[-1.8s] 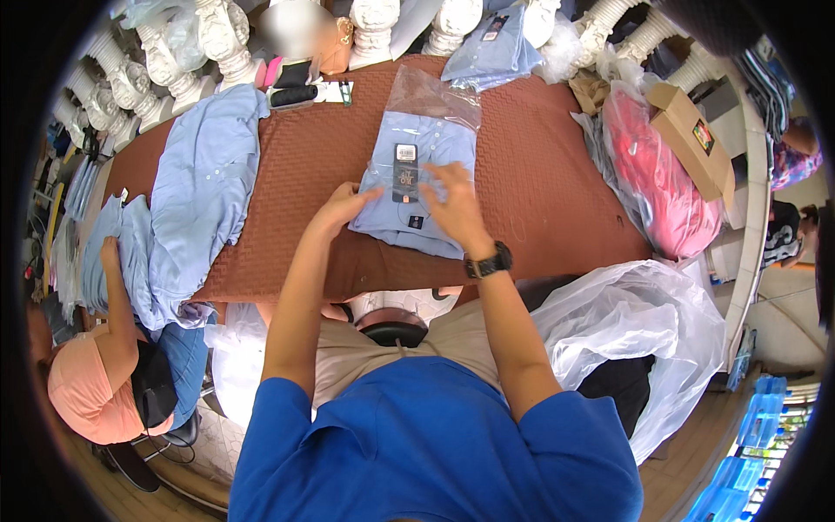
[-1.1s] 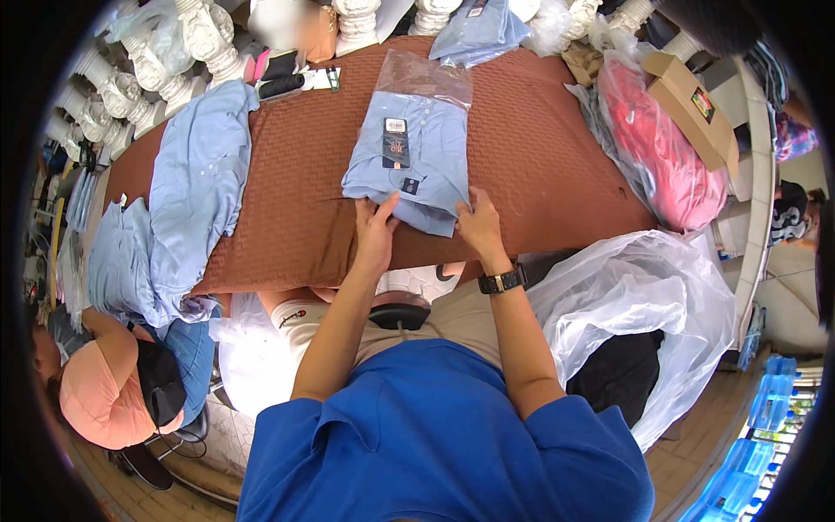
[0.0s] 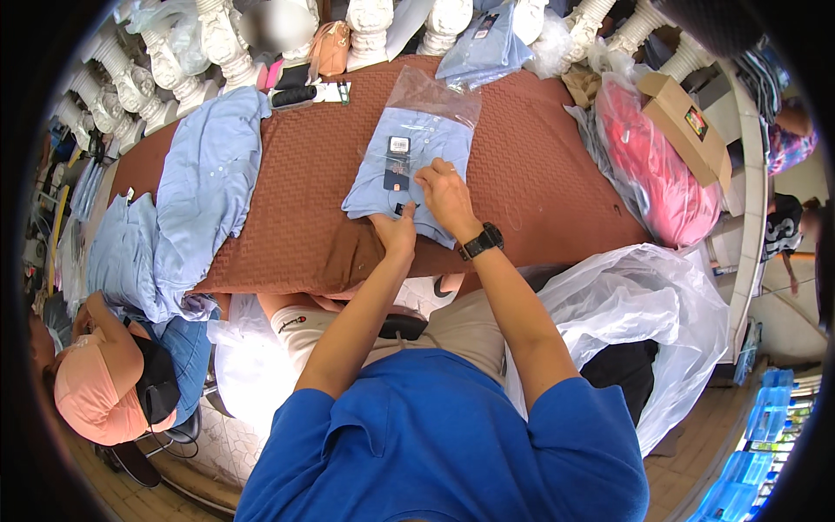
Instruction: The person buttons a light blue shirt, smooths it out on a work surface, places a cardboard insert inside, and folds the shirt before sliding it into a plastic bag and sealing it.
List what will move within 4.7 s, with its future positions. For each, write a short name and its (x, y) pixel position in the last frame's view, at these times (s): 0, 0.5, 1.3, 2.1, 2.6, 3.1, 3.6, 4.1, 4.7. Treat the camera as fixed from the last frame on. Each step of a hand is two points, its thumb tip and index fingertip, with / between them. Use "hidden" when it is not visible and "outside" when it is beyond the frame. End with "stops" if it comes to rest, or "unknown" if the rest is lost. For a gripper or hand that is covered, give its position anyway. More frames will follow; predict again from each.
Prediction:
folded light blue shirt: (410, 167) (414, 153) (426, 150) (427, 156) (434, 151) (424, 154) (397, 107) (391, 173) (383, 174)
clear plastic bag: (417, 144) (421, 136) (434, 140) (440, 141) (444, 137) (426, 150) (391, 108) (394, 188) (383, 189)
left hand: (414, 204)/(376, 194) (417, 190)/(385, 173) (416, 191)/(407, 172) (426, 195)/(407, 185) (420, 194)/(422, 187) (417, 197)/(415, 193) (404, 129)/(400, 103) (403, 244)/(392, 207) (415, 229)/(413, 194)
right hand: (424, 181)/(421, 178) (426, 188)/(419, 182) (418, 202)/(414, 191) (413, 194)/(410, 187) (413, 198)/(412, 193) (383, 207)/(382, 202) (387, 161)/(387, 145) (399, 312)/(403, 299) (430, 233)/(444, 217)

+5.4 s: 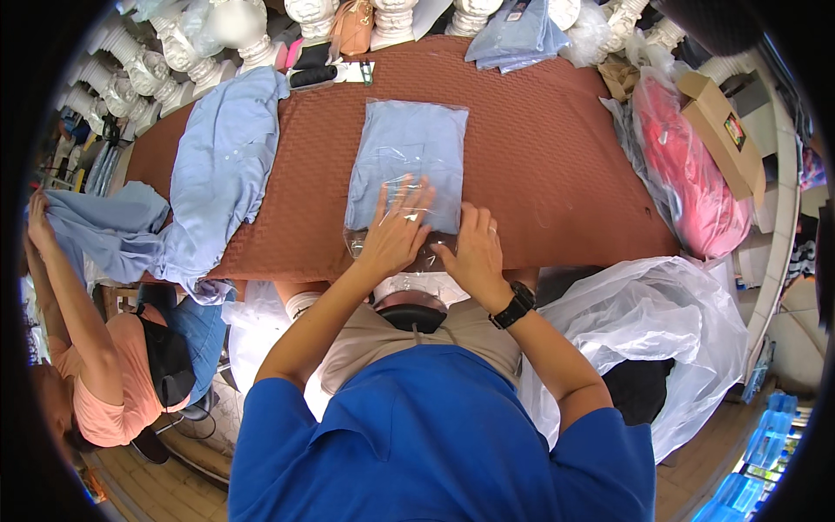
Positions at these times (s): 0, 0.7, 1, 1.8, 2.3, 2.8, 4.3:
folded light blue shirt: (408, 166) (404, 161) (406, 168) (403, 173) (402, 174) stops
left hand: (430, 227)/(436, 192) (400, 189)/(393, 153) (406, 163)/(399, 144) (418, 155)/(395, 118) (424, 157)/(399, 118) (419, 155)/(392, 123) (403, 185)/(385, 149)
right hand: (444, 243)/(459, 213) (390, 204)/(389, 197) (413, 116)/(407, 97) (411, 124)/(410, 117) (388, 106)/(399, 103) (389, 98)/(394, 94) (389, 124)/(384, 109)

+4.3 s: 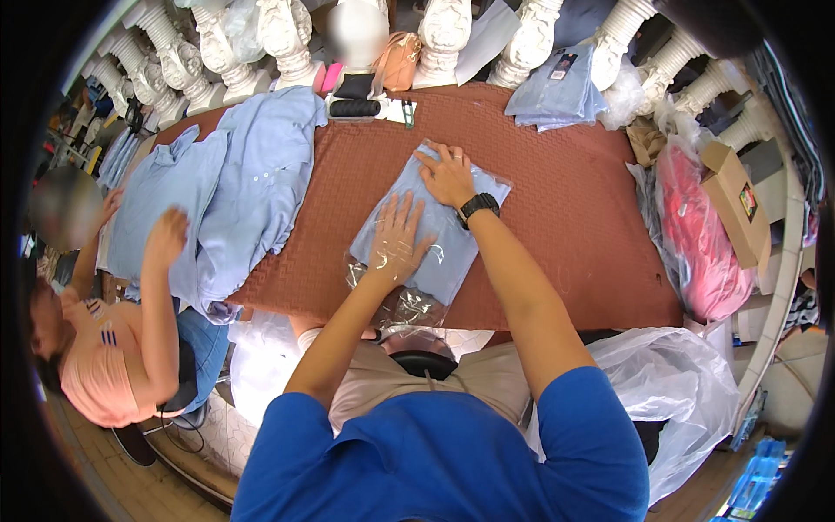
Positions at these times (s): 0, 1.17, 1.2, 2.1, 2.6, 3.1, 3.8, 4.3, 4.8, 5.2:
folded light blue shirt: (427, 222) (448, 219) (449, 217) (450, 218) (447, 216) (446, 220) (439, 220) stops
clear plastic bag: (423, 235) (451, 236) (452, 234) (448, 238) (445, 239) (444, 241) (436, 241) stops
left hand: (433, 237)/(420, 199) (428, 280)/(453, 260) (430, 278)/(456, 260) (393, 269)/(406, 261) (388, 267)/(396, 257) (382, 286)/(386, 274) (379, 223)/(366, 208) (443, 200)/(441, 170) (417, 180)/(417, 160) (382, 292)/(381, 253)
right hand: (423, 170)/(419, 153) (448, 317)/(455, 297) (439, 321)/(447, 298) (476, 288)/(473, 272) (485, 287)/(484, 280) (488, 301)/(482, 289) (455, 229)/(473, 198) (446, 195)/(456, 168) (433, 196)/(441, 169) (411, 296)/(401, 257)

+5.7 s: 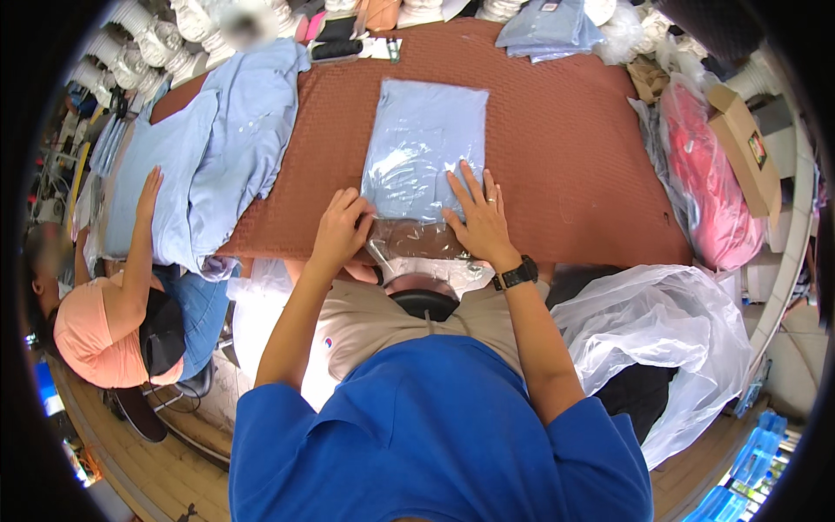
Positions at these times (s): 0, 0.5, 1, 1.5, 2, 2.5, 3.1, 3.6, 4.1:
left hand: (370, 217)/(371, 207) (416, 128)/(403, 98) (416, 189)/(423, 151) (355, 242)/(362, 212) (358, 235)/(365, 231) (357, 230)/(361, 226) (363, 202)/(361, 208) (367, 197)/(352, 200) (424, 160)/(424, 128)
right hand: (448, 208)/(455, 176) (432, 121)/(440, 96) (436, 159)/(445, 121) (491, 254)/(489, 220) (478, 247)/(478, 241) (483, 238)/(485, 234) (485, 211)/(488, 218) (479, 194)/(492, 202) (432, 159)/(441, 130)

